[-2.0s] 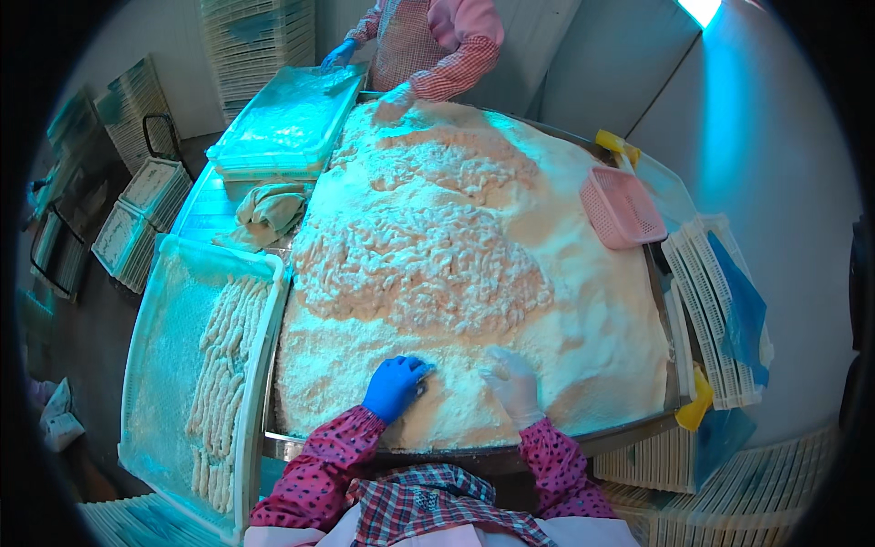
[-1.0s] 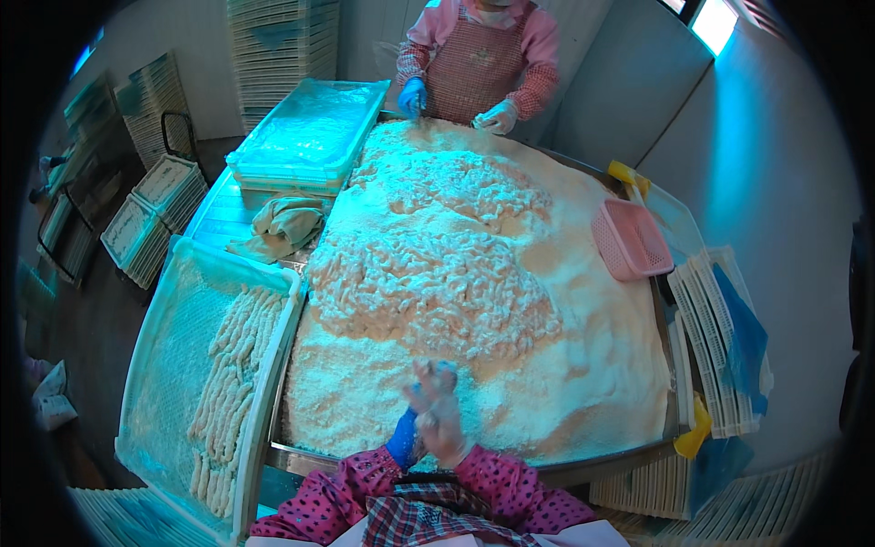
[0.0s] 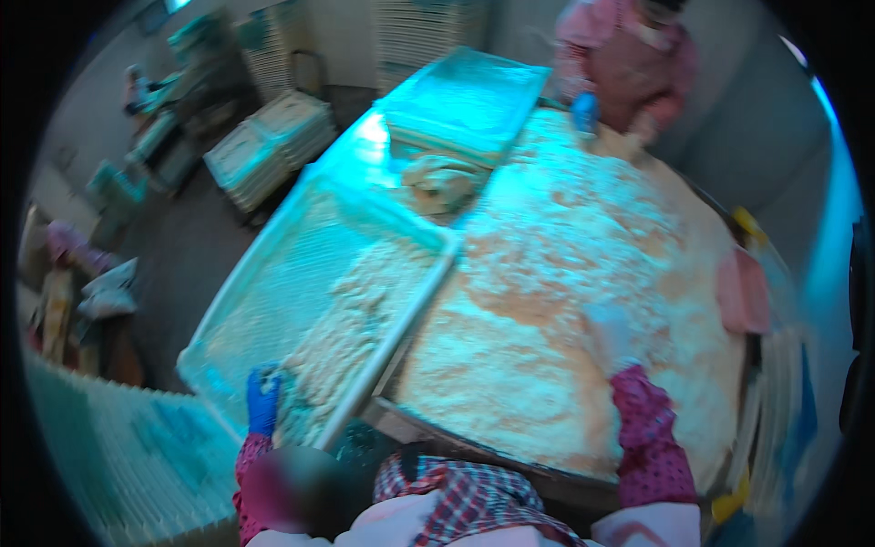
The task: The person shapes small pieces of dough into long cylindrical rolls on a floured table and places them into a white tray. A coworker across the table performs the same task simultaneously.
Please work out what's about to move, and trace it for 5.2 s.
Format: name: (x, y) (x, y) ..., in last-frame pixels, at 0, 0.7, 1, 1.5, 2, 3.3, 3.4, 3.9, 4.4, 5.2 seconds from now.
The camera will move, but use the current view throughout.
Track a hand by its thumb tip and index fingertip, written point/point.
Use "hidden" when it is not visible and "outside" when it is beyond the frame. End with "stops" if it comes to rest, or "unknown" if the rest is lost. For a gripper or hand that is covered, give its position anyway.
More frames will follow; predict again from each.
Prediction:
floured dough strip: hidden (598, 338) (570, 353) (527, 374) (511, 371) (560, 406) (547, 421) (404, 261) hidden hidden
floured dough strip: hidden hidden hidden hidden hidden hidden hidden hidden (652, 331) (621, 319)
left hand: (275, 378)/(274, 372) (502, 384)/(515, 358) (532, 398)/(540, 372) (525, 379)/(538, 365) (511, 381)/(526, 366) (552, 396)/(559, 385) (551, 393)/(558, 381) (391, 245)/(406, 238) (374, 246)/(381, 236) (497, 380)/(508, 355)
right hand: (584, 327)/(587, 319) (589, 350)/(596, 331) (584, 411)/(593, 388) (629, 364)/(635, 354) (621, 407)/(622, 398) (554, 403)/(562, 369) (562, 400)/(566, 364) (629, 331)/(636, 324) (633, 331)/(641, 325) (616, 322)/(626, 317)

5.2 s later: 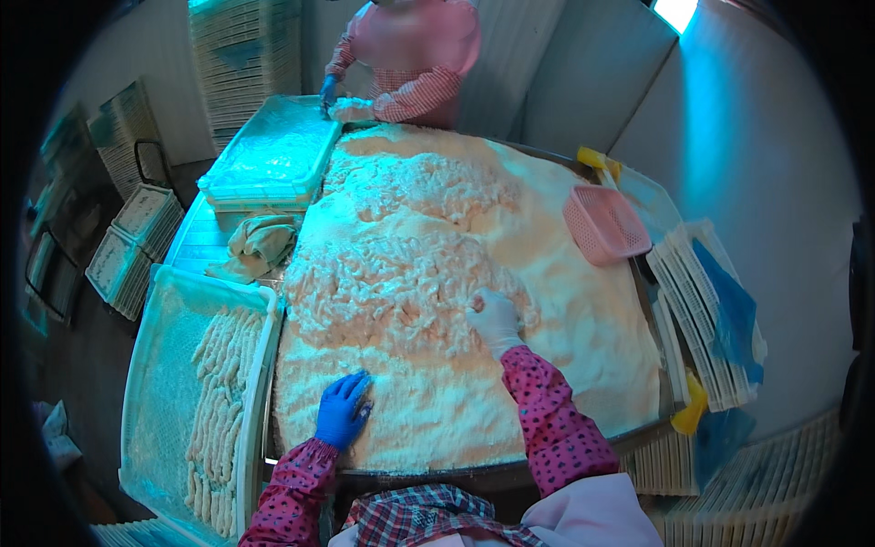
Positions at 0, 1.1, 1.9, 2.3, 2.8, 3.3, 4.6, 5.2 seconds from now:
floured dough strip: (477, 304) hidden (432, 380) (399, 393) (192, 396) (201, 429) hidden hidden
floured dough strip: hidden hidden hidden hidden (484, 277) (514, 276) (392, 398) (191, 485)
left hand: (371, 405)/(368, 378) (385, 385)/(377, 354) (439, 378)/(446, 369) (377, 367)/(402, 361) (173, 390)/(183, 385) (181, 428)/(186, 420) (367, 373)/(387, 357) (167, 474)/(181, 469)
right hand: (470, 308)/(480, 300) (463, 400)/(461, 374) (481, 380)/(485, 358) (460, 305)/(472, 286) (481, 280)/(485, 276) (491, 282)/(493, 274) (382, 386)/(389, 336) (475, 285)/(476, 274)

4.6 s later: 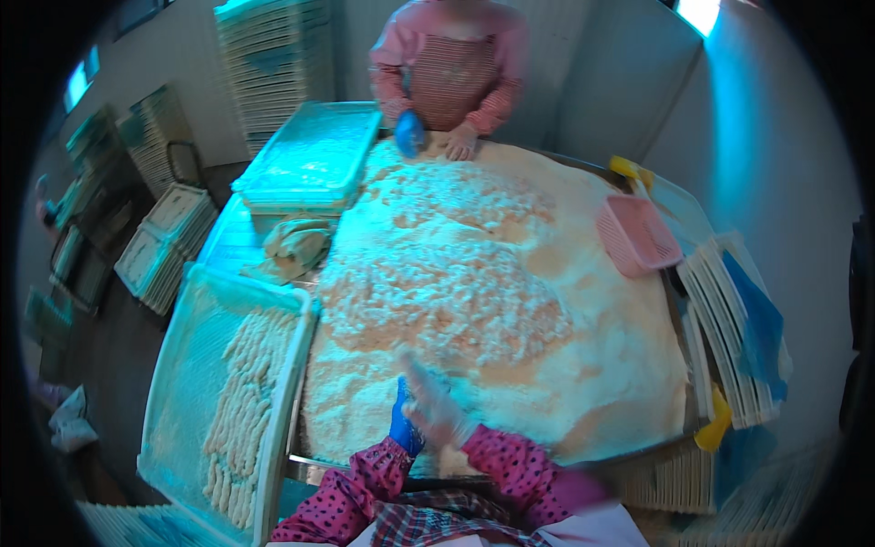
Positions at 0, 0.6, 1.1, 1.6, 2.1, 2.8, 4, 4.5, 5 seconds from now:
floured dough strip: (420, 403) (211, 475) hidden hidden hidden hidden hidden hidden hidden
floured dough strip: hidden (510, 285) (500, 375) (429, 398) (454, 415) (233, 322) hidden hidden hidden
floured dough strip: hidden hidden hidden hidden hidden (523, 307) (468, 386) (432, 411) (221, 407)
left hand: (397, 378)/(418, 364) (187, 463)/(203, 459) (209, 449)/(205, 434) (432, 412)/(443, 387) (453, 398)/(468, 388) (217, 313)/(229, 309) (474, 393)/(478, 378) (411, 388)/(429, 377) (203, 389)/(211, 385)
right hand: (411, 391)/(420, 343) (507, 295)/(509, 283) (502, 386)/(497, 364) (513, 409)/(517, 389) (454, 396)/(462, 360) (519, 313)/(532, 303) (512, 396)/(520, 371) (461, 385)/(476, 347) (533, 343)/(539, 338)

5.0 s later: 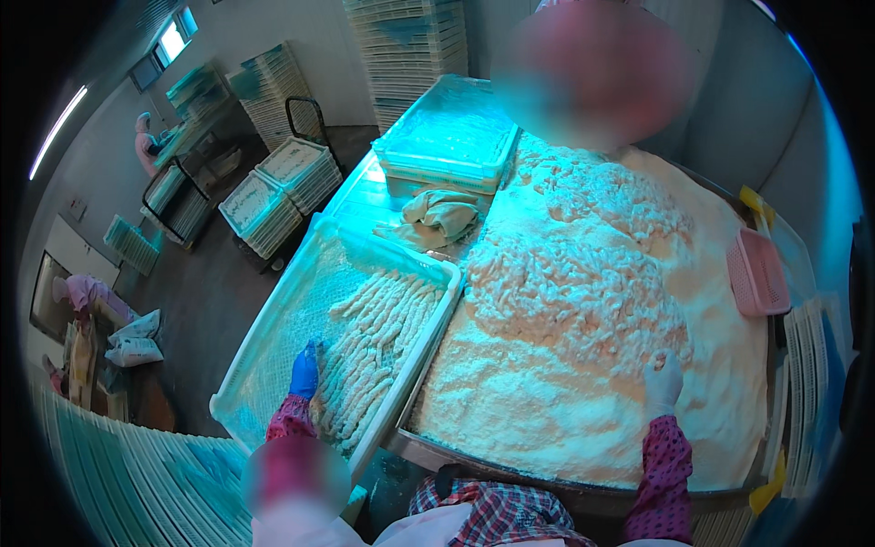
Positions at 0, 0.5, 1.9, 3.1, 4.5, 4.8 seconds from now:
floured dough strip: (658, 362) (618, 425) (592, 398) (341, 337) hidden hidden
floured dough strip: hidden hidden hidden (688, 341) (589, 401) (571, 427)
left hand: (308, 341)/(316, 338) (413, 368)/(410, 341) (594, 401)/(596, 387) (333, 321)/(341, 312) (562, 407)/(572, 388) (556, 403)/(571, 378)
right hand: (653, 361)/(660, 356) (618, 431)/(623, 419) (647, 407)/(664, 391) (669, 344)/(675, 339) (613, 407)/(621, 388) (556, 420)/(561, 395)

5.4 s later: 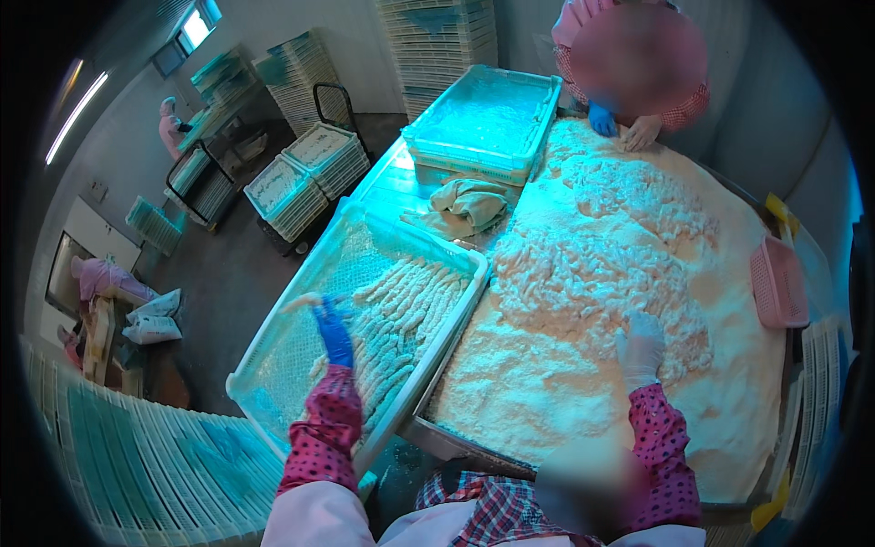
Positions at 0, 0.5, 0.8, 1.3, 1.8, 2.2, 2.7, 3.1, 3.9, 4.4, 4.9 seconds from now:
floured dough strip: (306, 301) (343, 338) (319, 349) stops
floured dough strip: hidden (658, 324) (605, 377) (577, 403) (560, 381) (560, 373) (593, 412) (564, 405) (303, 418) hidden hidden
floured dough strip: hidden hidden hidden hidden hidden hidden hidden hidden (628, 277) (576, 401) (562, 381)
left hand: (321, 301)/(331, 292) (338, 315)/(348, 315) (404, 337)/(404, 316) (574, 412)/(594, 392) (541, 386)/(561, 386) (563, 377)/(567, 364) (579, 388)/(597, 383) (549, 387)/(560, 374) (276, 403)/(287, 396) (559, 413)/(573, 381) (563, 386)/(564, 373)
right hand: (624, 334)/(630, 321) (647, 323)/(650, 316) (588, 410)/(590, 397) (661, 414)/(676, 399) (640, 409)/(646, 390) (622, 414)/(627, 401) (598, 423)/(609, 387) (555, 423)/(559, 377) (612, 277)/(615, 274) (583, 416)/(595, 388) (636, 414)/(640, 399)

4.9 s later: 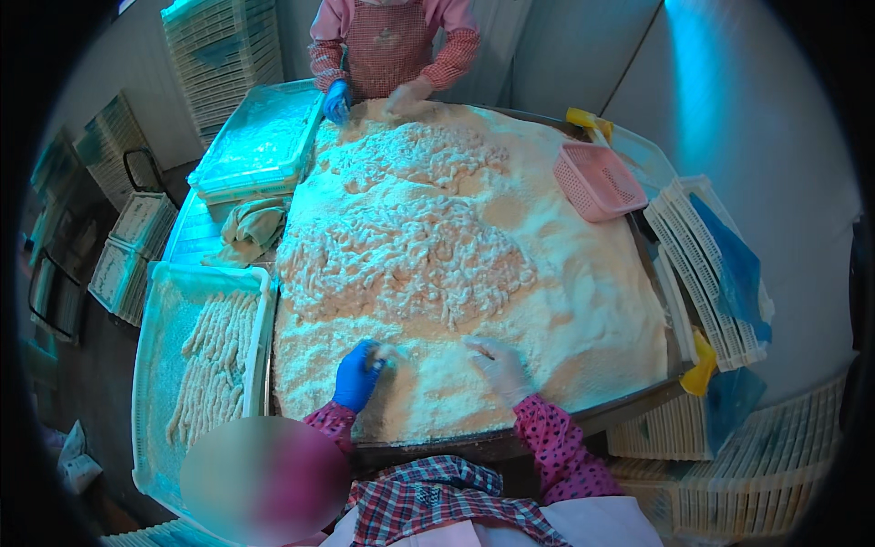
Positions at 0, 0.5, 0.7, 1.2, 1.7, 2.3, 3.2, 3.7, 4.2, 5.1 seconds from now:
floured dough strip: (381, 356) (392, 381) (398, 383) (408, 394) (347, 382) (195, 482) hidden hidden hidden hidden
floured dough strip: hidden hidden hidden hidden hidden (365, 277) (415, 380) (394, 369) (406, 387) (203, 318)
left hand: (384, 360)/(380, 348) (366, 366)/(389, 358) (370, 369)/(392, 362) (387, 362)/(396, 341) (323, 376)/(334, 354) (176, 474)/(185, 467) (407, 388)/(414, 361) (392, 377)/(396, 355) (388, 368)/(405, 352) (194, 309)/(206, 306)
right hand: (474, 356)/(470, 341) (441, 366)/(434, 354) (429, 369)/(418, 357) (403, 362)/(400, 325) (332, 371)/(328, 325) (370, 281)/(366, 273) (486, 359)/(487, 340) (466, 364)/(464, 345) (388, 374)/(385, 336) (402, 271)/(396, 266)

